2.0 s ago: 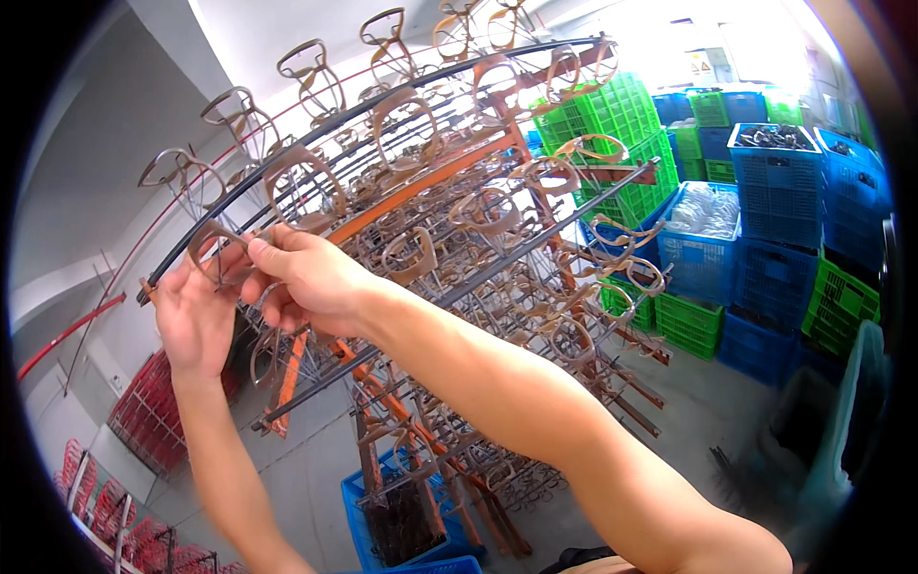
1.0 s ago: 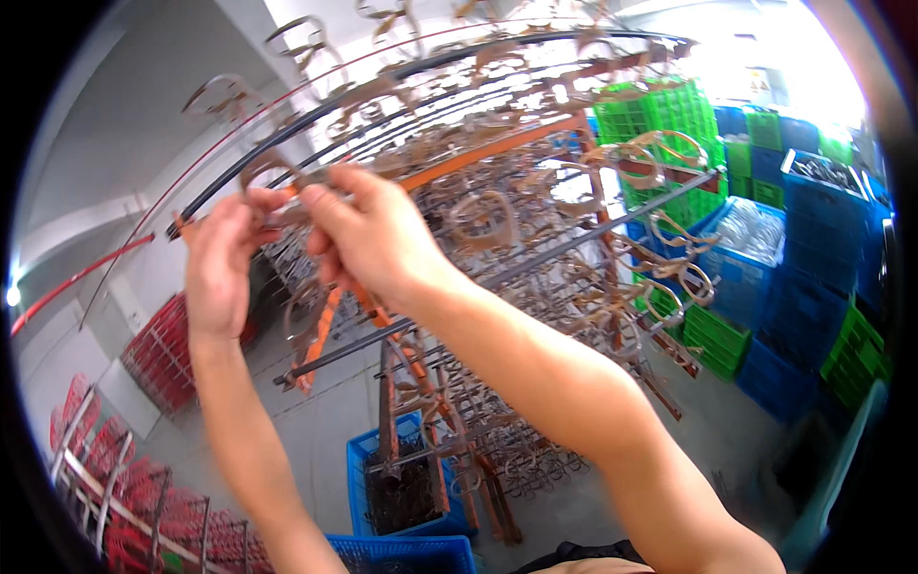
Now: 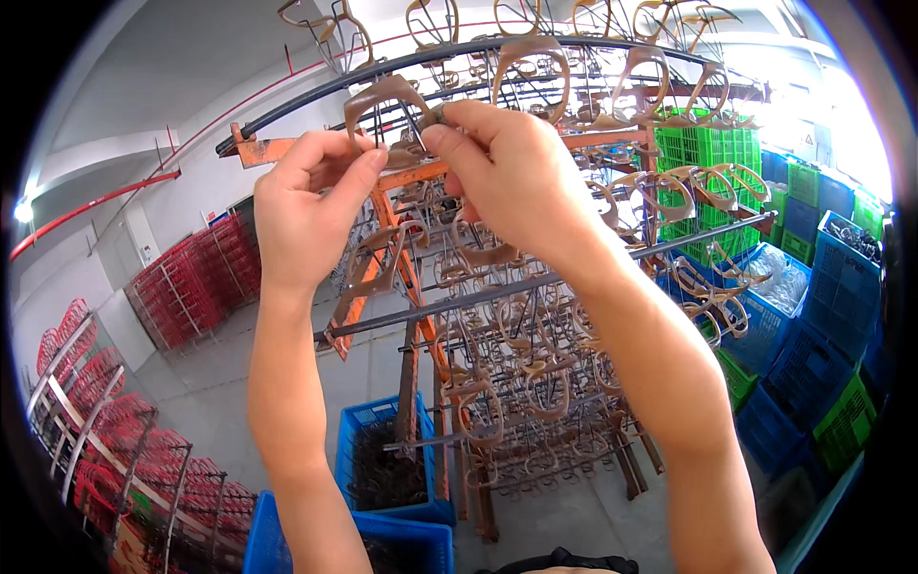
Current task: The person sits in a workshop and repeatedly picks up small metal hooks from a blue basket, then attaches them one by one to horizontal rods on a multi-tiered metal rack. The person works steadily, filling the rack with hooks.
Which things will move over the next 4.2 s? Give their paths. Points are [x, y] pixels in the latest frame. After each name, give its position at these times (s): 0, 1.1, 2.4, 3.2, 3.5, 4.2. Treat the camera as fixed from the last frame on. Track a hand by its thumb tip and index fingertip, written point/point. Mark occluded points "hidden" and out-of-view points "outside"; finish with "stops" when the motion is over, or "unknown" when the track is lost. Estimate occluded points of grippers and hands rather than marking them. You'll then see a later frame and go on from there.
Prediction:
brown eyeglass frame: hidden hidden [731, 99] [711, 96] [717, 101] hidden
left hand: [375, 162]/[369, 142] [387, 177]/[381, 162] [744, 141]/[725, 112] [718, 126]/[710, 120] [728, 131]/[716, 123] [708, 508]/[704, 511]
right hand: [442, 137]/[446, 146] [455, 173]/[450, 158] [738, 132]/[734, 114] [728, 134]/[721, 121] [727, 138]/[727, 128] [827, 352]/[820, 353]

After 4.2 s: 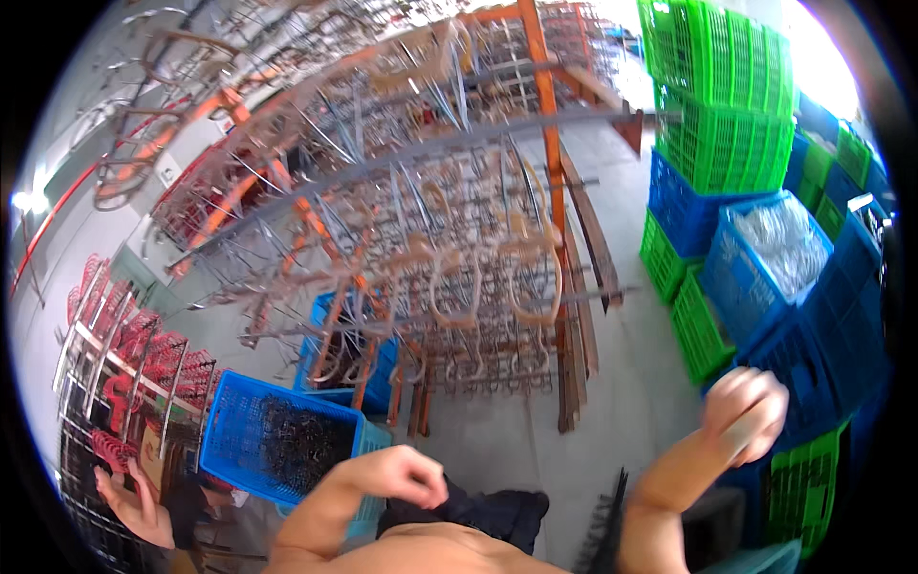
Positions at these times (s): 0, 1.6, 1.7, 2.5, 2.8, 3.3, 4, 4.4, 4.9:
metal rod with wire clips: hidden [598, 534] [597, 523] [594, 512] [601, 494] [585, 511] [483, 479] [471, 431] [485, 422]
metal rod with wire clips: hidden [603, 537] [602, 527] [599, 516] [610, 499] [606, 502] stops
left hand: [434, 505]/[436, 504] [444, 504]/[442, 503] [444, 505]/[442, 504] [454, 508]/[455, 505] [450, 499]/[449, 494] [452, 470]/[452, 471] [429, 409]/[436, 410] [404, 411]/[409, 415] [395, 435]/[396, 433]
right hand: [722, 437]/[712, 428] outside outside [548, 569]/outside [560, 545]/[551, 553] [522, 573]/outside outside [552, 458]/[562, 454] [559, 417]/[567, 407]

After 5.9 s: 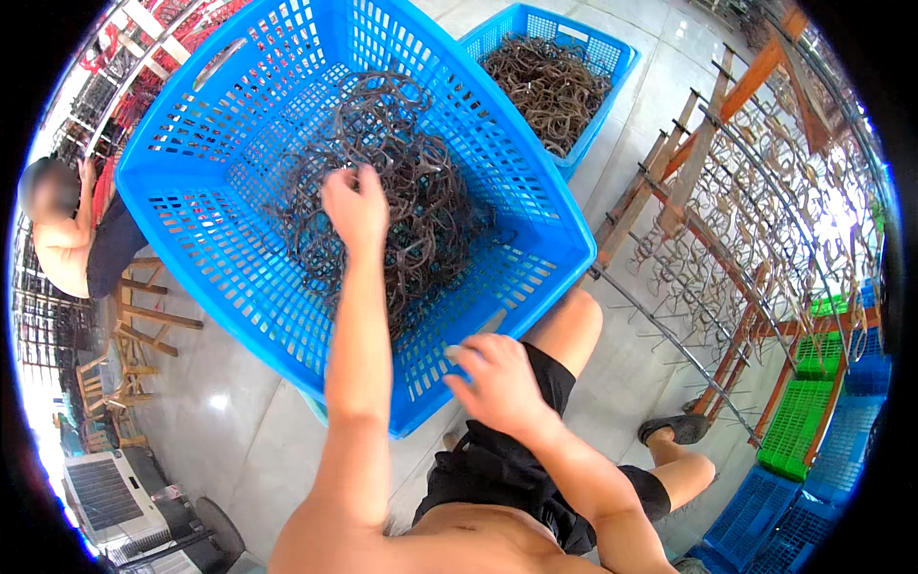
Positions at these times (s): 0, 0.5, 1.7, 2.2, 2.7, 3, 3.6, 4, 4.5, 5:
large blue plastic basket: [351, 208] [334, 184] [364, 148] stops
left hand: [378, 170]/[365, 181] [365, 173]/[340, 184] [453, 273]/[445, 259] [407, 214]/[397, 207] [433, 212]/[422, 201] [441, 219]/[423, 200] [426, 207]/[415, 200] [423, 203]/[412, 190] [443, 225]/[433, 214] [569, 307]/[569, 311]
right hand: [461, 376]/[465, 357] [428, 356]/[435, 342] [491, 274]/[496, 251] [704, 386]/[699, 381] [758, 438]/[753, 434] [758, 439]/[755, 433] [756, 428]/[751, 424] [756, 426]/[752, 422] [762, 421]/[762, 427] [610, 418]/[623, 408]

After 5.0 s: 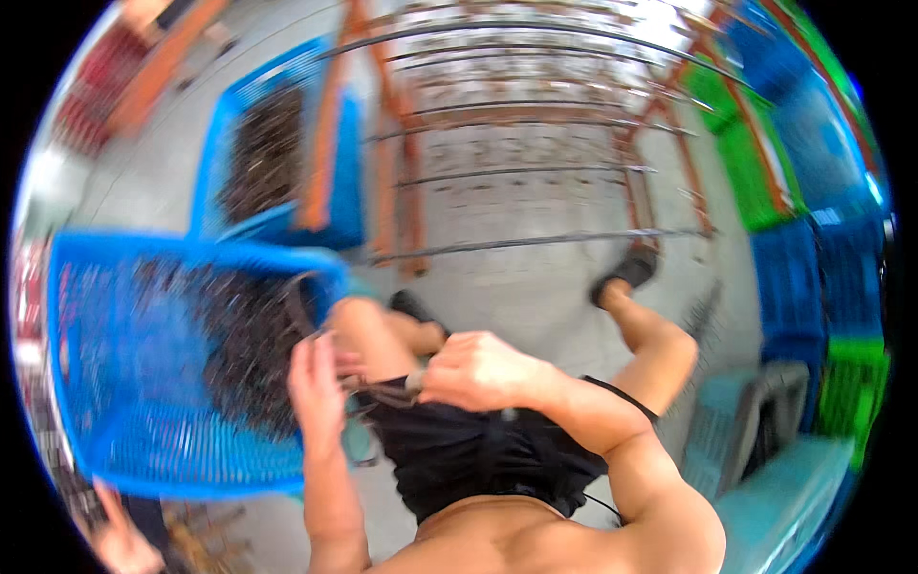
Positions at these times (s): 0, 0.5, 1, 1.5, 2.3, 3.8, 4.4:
brown eyeglass frame: [387, 390] [663, 220] [646, 217] [657, 219] stops
brown eyeglass frame: hidden [493, 329] [495, 327] [532, 309] [611, 219] stops
brown eyeglass frame: hidden hidden hidden hidden [496, 329] [526, 335] [571, 226]
left hand: [320, 340]/[335, 336] [476, 351]/[476, 348] [471, 335]/[478, 337] [512, 322]/[518, 311] [492, 331]/[501, 321] [466, 323]/[476, 312] [403, 247]/[394, 240]
right hand: [435, 395]/[436, 380] [678, 226]/[669, 223] [660, 221]/[652, 218] [656, 229]/[669, 224] [631, 223]/[623, 231] [606, 236]/[621, 225] [581, 226]/[572, 236]

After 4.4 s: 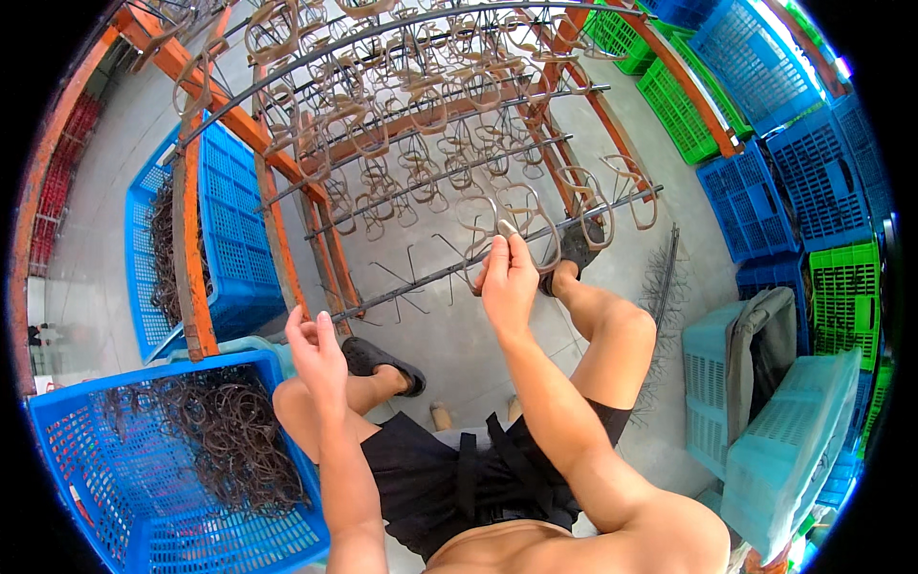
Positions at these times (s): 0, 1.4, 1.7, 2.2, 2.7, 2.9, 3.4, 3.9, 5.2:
brown eyeglass frame: [488, 241] [468, 244] [478, 237] [474, 240] stops
brown eyeglass frame: hidden hidden hidden [218, 437] [292, 426] [413, 278] [414, 267] [400, 277] [380, 284]
left hand: [319, 317]/[310, 310] [320, 333]/[322, 328] [266, 418]/[261, 418] [220, 452]/[231, 445] [235, 442]/[259, 437] [257, 400]/[243, 407] [254, 418]/[261, 414] [284, 421]/[276, 418] [305, 429]/[323, 422]
right hand: [497, 239]/[491, 253] [480, 246]/[481, 241] [472, 249]/[486, 240] [470, 264]/[500, 233] [328, 413]/[319, 404] [432, 283]/[425, 285] [433, 251]/[429, 274] [410, 263]/[407, 268] [379, 330]/[383, 301]

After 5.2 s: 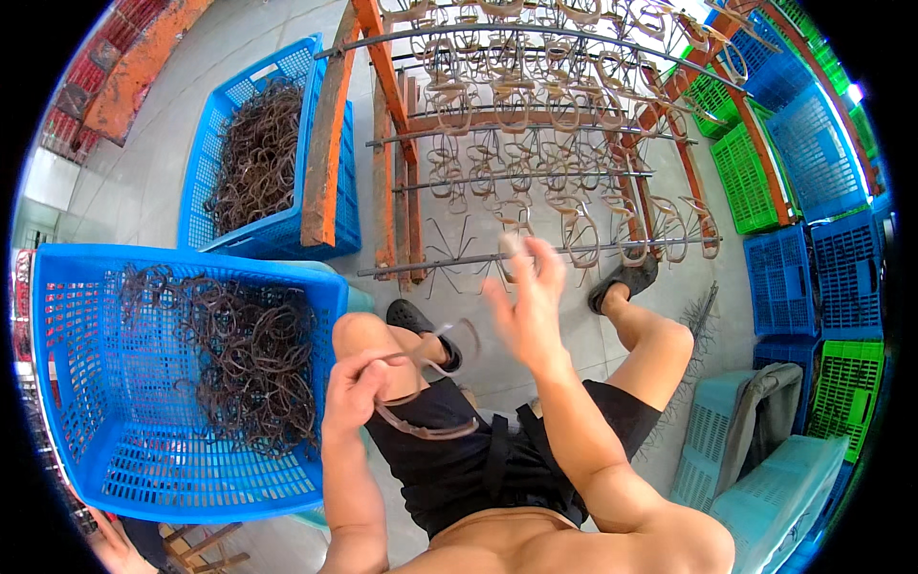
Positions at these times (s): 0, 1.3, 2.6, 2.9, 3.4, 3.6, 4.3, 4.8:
metal rod with wire clips: [542, 253] [542, 253] [542, 253] [590, 244] [636, 248] [636, 248] [589, 245] [593, 247]
brown eyeglass frame: [438, 352] [437, 262] hidden hidden hidden hidden hidden hidden
brown eyeglass frame: [425, 416] [415, 326] [664, 313] [610, 355] [593, 335] [649, 308] [686, 228] [677, 230]
left hand: [376, 360]/[393, 359] [419, 253]/[426, 260] [419, 297]/[413, 300] [402, 248]/[395, 233] [589, 328]/[584, 329] [636, 298]/[636, 293] [381, 263]/[377, 264] [388, 268]/[389, 269]
right hand: [491, 279]/[503, 254] [445, 249]/[449, 241] [669, 347]/[669, 328] [618, 368]/[615, 349] [631, 309]/[641, 284] [661, 297]/[656, 295] [703, 237]/[696, 244] [688, 230]/[682, 228]

